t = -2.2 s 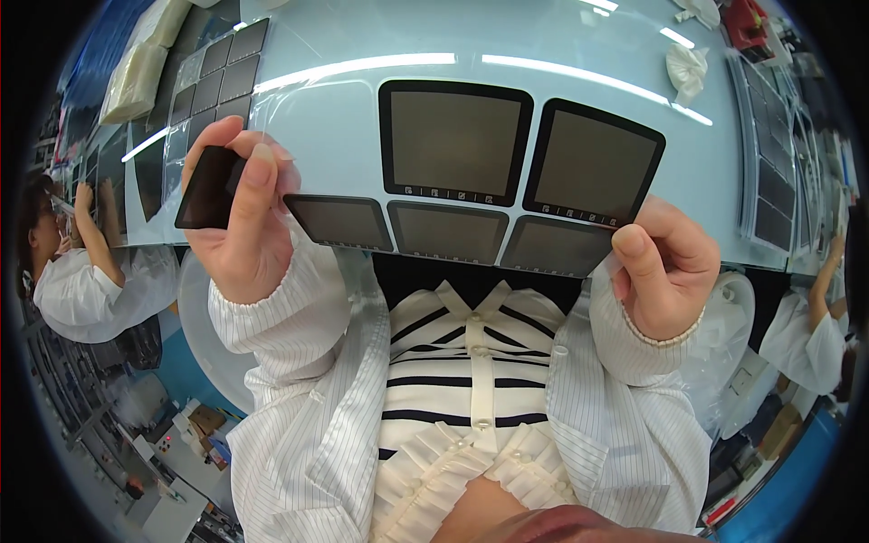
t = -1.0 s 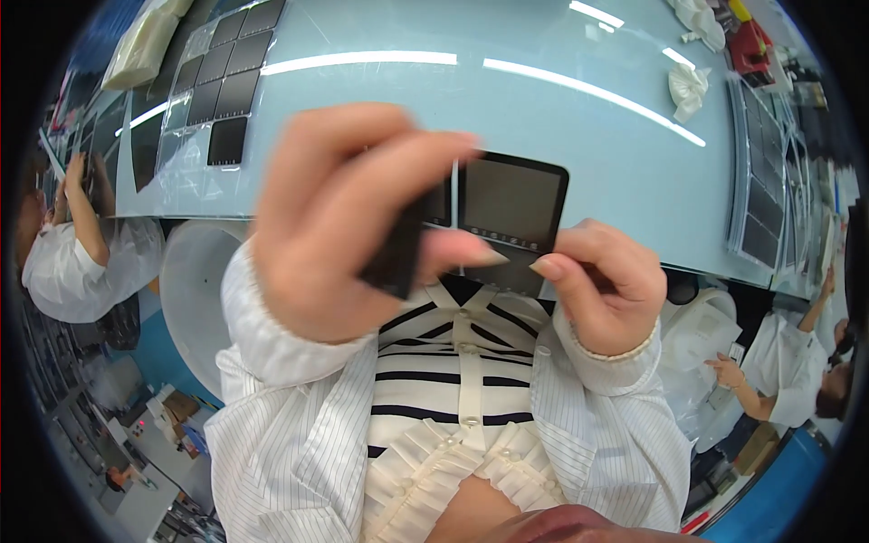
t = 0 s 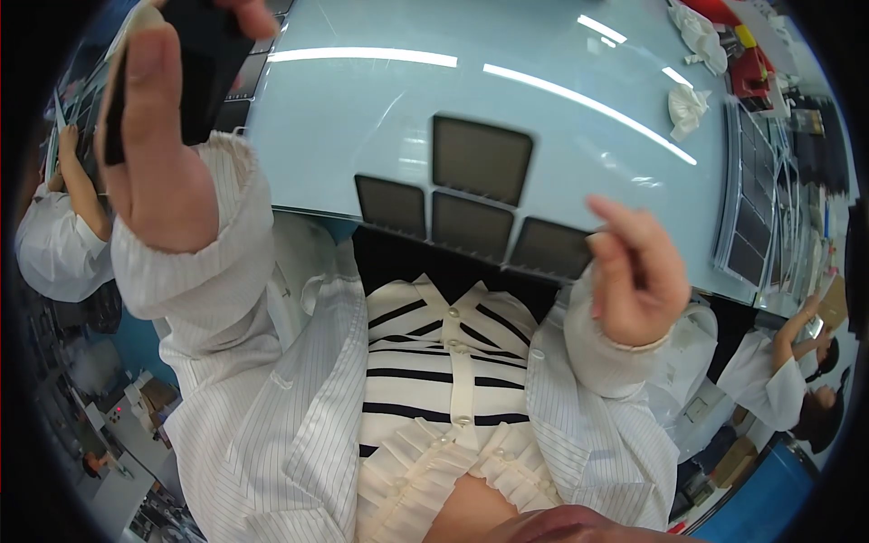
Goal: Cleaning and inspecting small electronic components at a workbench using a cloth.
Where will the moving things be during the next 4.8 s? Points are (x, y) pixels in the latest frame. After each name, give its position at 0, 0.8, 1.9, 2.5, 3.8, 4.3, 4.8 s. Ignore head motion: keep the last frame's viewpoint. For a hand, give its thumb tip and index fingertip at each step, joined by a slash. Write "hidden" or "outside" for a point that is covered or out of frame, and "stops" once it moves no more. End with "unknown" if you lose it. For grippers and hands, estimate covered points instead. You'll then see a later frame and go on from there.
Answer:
clear film sheet with a large grid of black panels: (471, 228) (555, 198) (514, 199) (515, 206) (573, 170) (578, 158) (561, 138)
small bunch of black panels: (190, 75) (362, 168) (284, 164) (297, 172) (338, 179) (332, 169) (295, 160)
left hand: (195, 29)/(274, 11) (426, 155)/(429, 152) (340, 139)/(347, 121) (356, 150)/(359, 132) (405, 181)/(415, 120) (404, 165)/(404, 79) (363, 148)/(353, 52)
right hand: (592, 246)/(591, 207) (722, 182)/(718, 154) (704, 168)/(687, 140) (700, 177)/(684, 151) (753, 149)/(743, 111) (764, 157)/(758, 113) (769, 149)/(760, 97)

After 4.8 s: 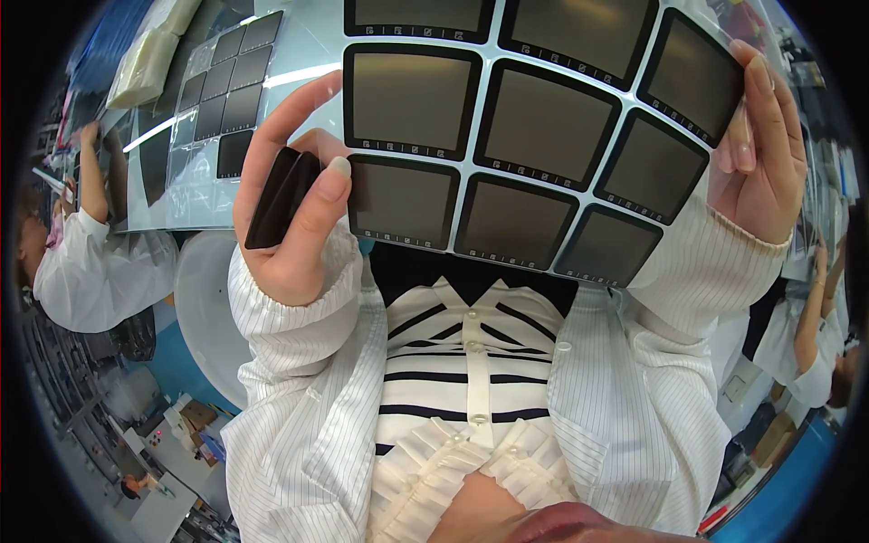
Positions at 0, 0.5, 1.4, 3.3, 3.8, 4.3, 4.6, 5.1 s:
clear film sheet with a large grid of black panels: (543, 129) (515, 125) (523, 143) (637, 109) (566, 56) (519, 89) (528, 70) (524, 92)
small bunch of black panels: (281, 198) (258, 204) (260, 214) (302, 210) (228, 209) (255, 202) (311, 204) (328, 228)
left hand: (341, 176)/(318, 81) (306, 182)/(278, 87) (306, 189)/(303, 124) (372, 190)/(389, 133) (278, 176)/(278, 111) (304, 175)/(311, 174) (354, 196)/(354, 219) (372, 225)/(368, 245)
right hand: (773, 102)/(753, 46) (762, 71)/(739, 32) unknown

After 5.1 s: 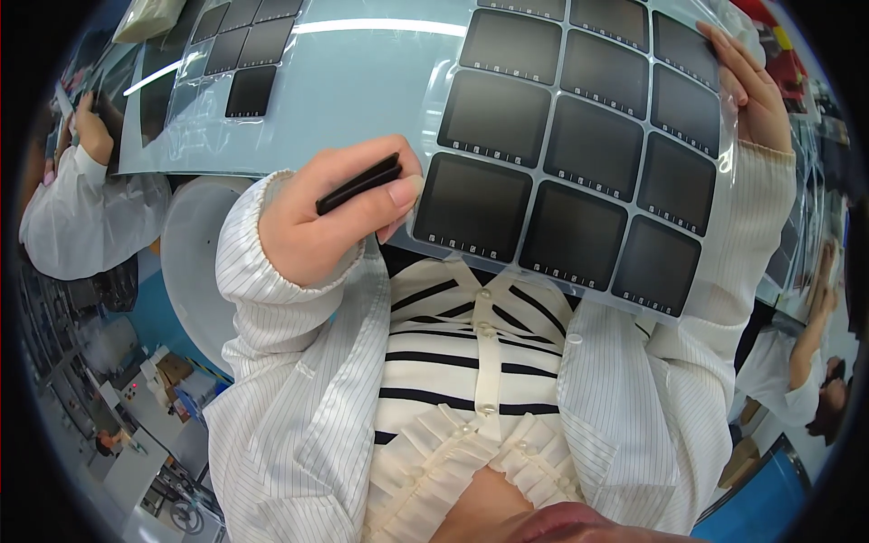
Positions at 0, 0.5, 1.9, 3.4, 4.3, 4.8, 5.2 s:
clear film sheet with a large grid of black panels: (603, 79) (598, 86) (567, 92) stops
small bunch of black panels: (358, 185) (369, 205) hidden hidden hidden hidden hidden
clear film sheet with a few black panels: (231, 54) (231, 54) (231, 54) (234, 88) (237, 117) (239, 97) (280, 108)
black-framed square panel: (250, 92) (250, 92) (250, 92) (268, 123) (304, 115) (348, 11) outside
left hand: (414, 187)/(402, 210) (418, 207)/(402, 225) (177, 193)/(184, 179) (239, 192)/(274, 170) (305, 171)/(324, 140) (304, 143)/(346, 97) (283, 191)/(281, 110)
right hand: (733, 45)/(710, 20) (726, 53)/(703, 27) (653, 56)/(651, 40) (729, 57)/(724, 41) (351, 153)/(341, 108) outside outside

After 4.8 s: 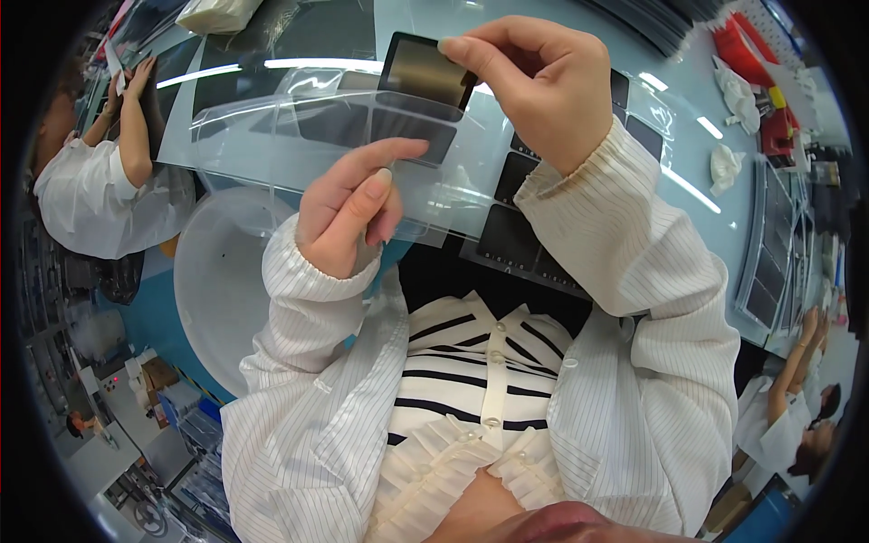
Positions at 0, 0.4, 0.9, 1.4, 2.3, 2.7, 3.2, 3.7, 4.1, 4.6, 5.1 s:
clear film sheet with a few black panels: (333, 129) (360, 153) (354, 150) (355, 150) (349, 117) (323, 114) (339, 117) (295, 36) (290, 53) (275, 79) (275, 79)
black-framed square panel: (426, 76) (581, 24) (560, 61) stops
black-framed square panel: hidden (376, 126) (367, 121) (367, 121) (398, 77) (395, 70) (640, 9) (652, 111) (641, 111) (639, 106) (630, 100)
left hand: (379, 181)/(413, 149) (349, 218)/(347, 146) (333, 225)/(315, 135) (329, 227)/(303, 128) (382, 242)/(382, 133) (363, 237)/(352, 107) (260, 229)/(241, 87) (257, 38)/(233, 3) (241, 123)/(224, 107) (223, 212)/(288, 251) (457, 147)/(471, 150)
right hand: (460, 55)/(459, 56) (610, 37)/(608, 32) (576, 81)/(581, 72) (573, 79)/(577, 71) (440, 126)/(421, 102) (441, 54)/(430, 48) (685, 6)/outside (677, 141)/(676, 123) (662, 138)/(659, 121) (660, 132)/(658, 117) (716, 132)/(725, 112)

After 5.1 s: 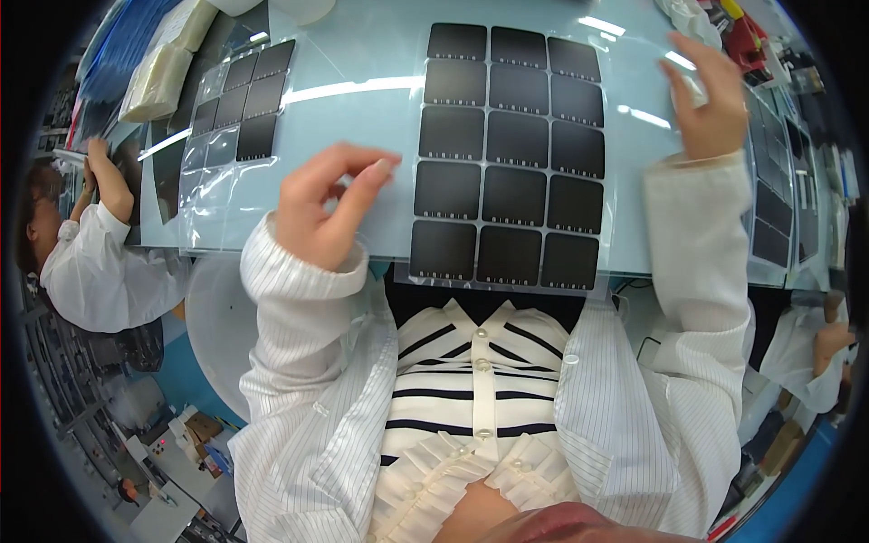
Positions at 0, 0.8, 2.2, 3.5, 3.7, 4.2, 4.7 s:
crumpled white cloth: (693, 90) (594, 82) (533, 201) hidden hidden (453, 172) (557, 142)
left hand: (380, 169)/(399, 167) (402, 178)/(424, 125) (392, 169)/(415, 119) (383, 87)/(386, 41) (380, 77)/(376, 34) (388, 100)/(399, 58) (384, 96)/(392, 58)
right hand: (679, 69)/(682, 43) (591, 89)/(591, 70) (553, 199)/(551, 173) (455, 74)/(466, 61) (485, 60)/(500, 48) (476, 138)/(485, 117) (571, 139)/(571, 118)

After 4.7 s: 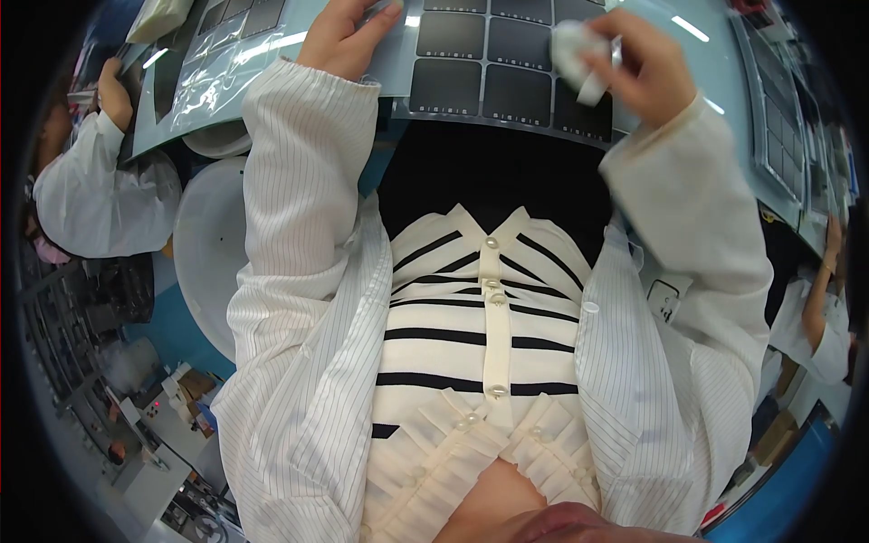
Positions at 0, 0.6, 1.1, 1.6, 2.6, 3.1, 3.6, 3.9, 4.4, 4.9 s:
clear film sheet with a large grid of black panels: (519, 27) (519, 27) (519, 27) (519, 27) (519, 27) (519, 27) (519, 27) (519, 27) (519, 27) (530, 52)
crumpled white cloth: (577, 54) (564, 77) outside (467, 71) (564, 58) outside (535, 147) (725, 54) stops
left hand: (392, 5)/outside (388, 35)/outside (398, 83)/(422, 30) (404, 118)/(429, 62) (406, 110)/(431, 66) (411, 101)/(433, 59) (407, 91)/(434, 54) (408, 79)/(433, 42) (407, 66)/(428, 37) (406, 62)/(427, 35)
right hand: (590, 57)/(591, 36) (597, 72)/(578, 46) (593, 5)/outside (524, 63)/(486, 43) (617, 66)/(598, 38) (630, 12)/outside (588, 129)/(573, 102) (720, 52)/(728, 41) (618, 285)/(599, 250) (563, 186)/(529, 216)

